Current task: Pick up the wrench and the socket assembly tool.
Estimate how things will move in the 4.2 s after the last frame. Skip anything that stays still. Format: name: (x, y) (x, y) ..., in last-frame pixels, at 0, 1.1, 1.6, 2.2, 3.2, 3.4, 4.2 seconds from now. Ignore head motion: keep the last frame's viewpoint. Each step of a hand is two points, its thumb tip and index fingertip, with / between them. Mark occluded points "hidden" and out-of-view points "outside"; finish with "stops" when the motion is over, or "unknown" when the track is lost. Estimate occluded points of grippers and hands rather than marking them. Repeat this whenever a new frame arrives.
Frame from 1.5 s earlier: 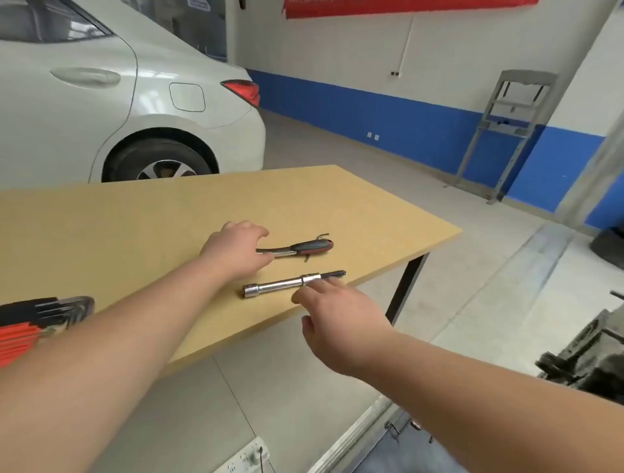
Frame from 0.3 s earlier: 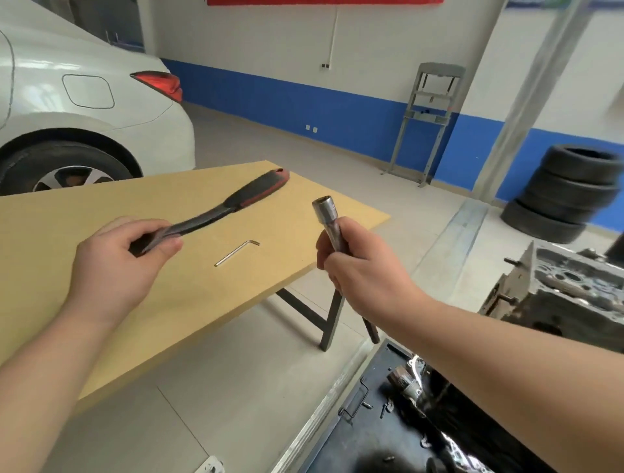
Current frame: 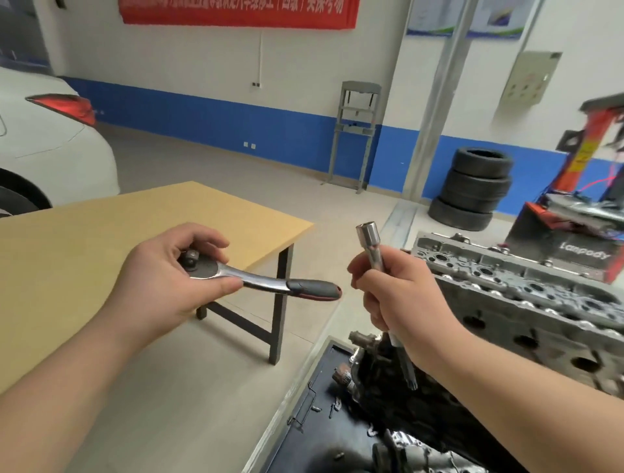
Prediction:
ratchet wrench with black and red handle: (259, 283) (598, 439) (613, 446) (579, 440) (567, 444) (567, 452) (553, 463)
chrome socket extension with bit: (386, 302) outside outside outside outside outside outside
left hand: (241, 284)/(230, 245) outside outside (590, 317)/(570, 287) outside outside outside
right hand: (361, 286)/(348, 279) outside/(620, 370) (611, 393)/(590, 433) (583, 394)/(575, 431) outside/(623, 340) outside outside

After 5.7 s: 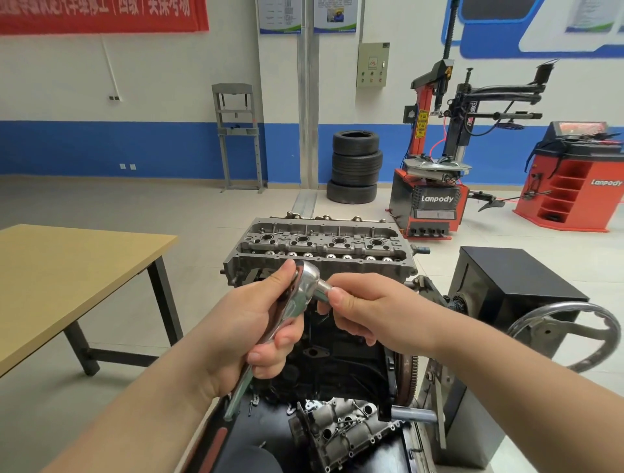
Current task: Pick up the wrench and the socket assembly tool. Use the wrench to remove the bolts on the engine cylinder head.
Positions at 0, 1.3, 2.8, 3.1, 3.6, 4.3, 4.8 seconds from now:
ratchet wrench with black and red handle: (247, 377) (502, 203) hidden (528, 155) (484, 155) (482, 161) (494, 164)
chrome socket extension with bit: (330, 295) (384, 189) (395, 193) stops
left hand: (296, 258)/(309, 322) (389, 170)/(388, 161) (414, 174)/(406, 192) (415, 183)/(399, 198) (415, 185)/(400, 200) (403, 197)/(400, 205) (410, 192)/(398, 200)
right hand: (325, 289)/(325, 316) (433, 167)/(410, 141) (406, 150)/(409, 156) (392, 159)/(404, 158) (397, 143)/(408, 150) (397, 150)/(399, 153) (381, 146)/(397, 154)

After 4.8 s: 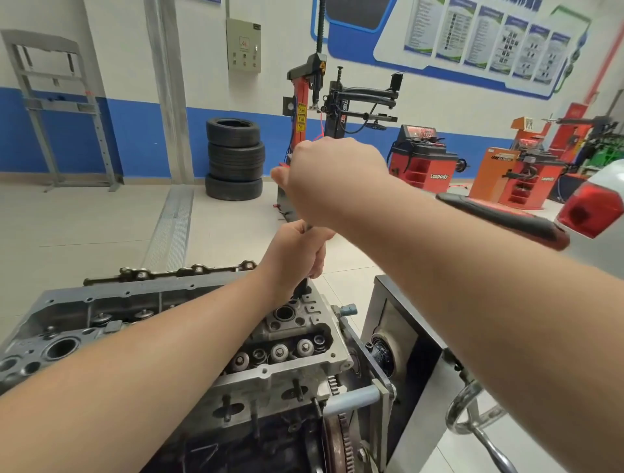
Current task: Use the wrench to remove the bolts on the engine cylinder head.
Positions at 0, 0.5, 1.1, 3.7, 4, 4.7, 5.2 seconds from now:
ratchet wrench with black and red handle: (447, 200) (334, 167) (379, 176) (406, 177) (403, 171) (400, 168) (398, 176)
left hand: (328, 232)/(315, 249) (333, 215)/(324, 249) (326, 232)/(334, 243) (319, 231)/(324, 231) (320, 230)/(328, 226) (319, 239)/(326, 232) (318, 234)/(320, 228)
right hand: (280, 161)/(307, 176) (304, 178)/(300, 154) (354, 187)/(312, 177) (328, 188)/(306, 170) (345, 183)/(311, 173) (340, 189)/(298, 167) (301, 153)/(338, 182)

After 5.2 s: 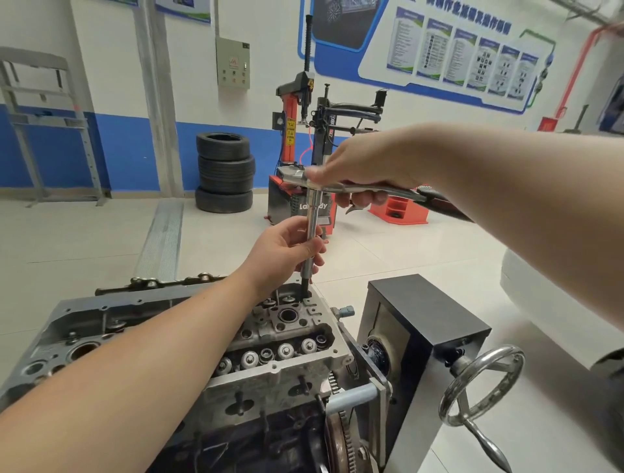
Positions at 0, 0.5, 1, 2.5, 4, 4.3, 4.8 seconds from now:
ratchet wrench with black and red handle: (388, 190) (379, 189) (381, 183) (398, 285) (435, 317) stops
left hand: (317, 243)/(320, 237) (319, 243)/(322, 239) (319, 245)/(319, 242) (319, 242)/(320, 244) (317, 228)/(321, 220) (312, 232)/(318, 217) (312, 227)/(321, 213)
right hand: (303, 171)/(335, 196) (306, 167)/(318, 190) (309, 154)/(323, 180) (406, 288)/(384, 273) (296, 254)/(303, 258) (301, 254)/(295, 253) (302, 255)/(297, 254)

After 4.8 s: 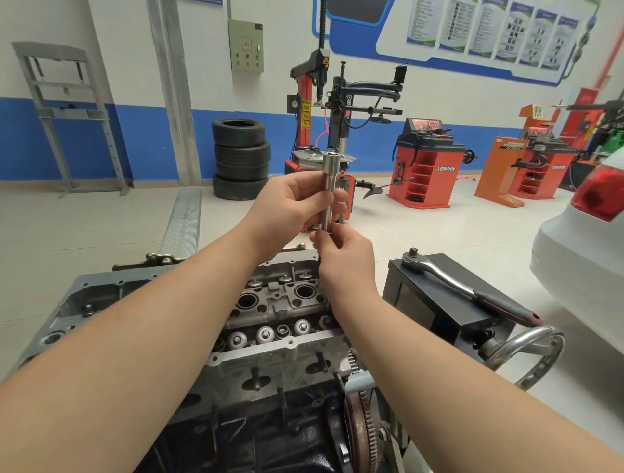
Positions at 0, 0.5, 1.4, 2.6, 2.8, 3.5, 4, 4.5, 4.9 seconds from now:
left hand: (329, 197)/(338, 182) (328, 202)/(338, 185) (335, 202)/(340, 185) (333, 209)/(334, 188) (337, 205)/(342, 186) (336, 211)/(330, 192) (340, 209)/(325, 190) (335, 206)/(342, 183) (339, 206)/(329, 187)
right hand: (319, 229)/(313, 228) (319, 230)/(313, 232) (314, 228)/(317, 235) (305, 226)/(311, 229) (313, 230)/(318, 234) (308, 228)/(312, 232) stops

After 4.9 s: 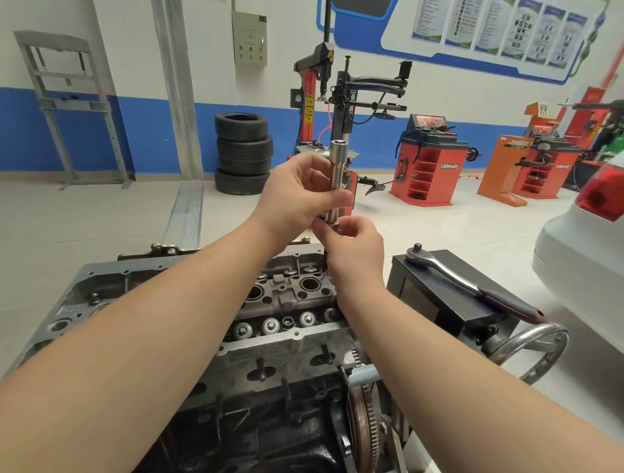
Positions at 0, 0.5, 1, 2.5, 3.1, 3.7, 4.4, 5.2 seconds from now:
left hand: (346, 198)/(336, 179) (346, 193)/(338, 171) (348, 197)/(345, 173) (340, 190)/(348, 170) (335, 189)/(343, 170) (344, 194)/(336, 174) (337, 191)/(343, 167) (339, 192)/(345, 172)
right hand: (314, 216)/(328, 221) (314, 217)/(328, 222) (324, 213)/(333, 218) (325, 220)/(324, 220) (324, 221)/(317, 229) (313, 216)/(326, 222) (324, 215)/(320, 212) (325, 216)/(320, 214)

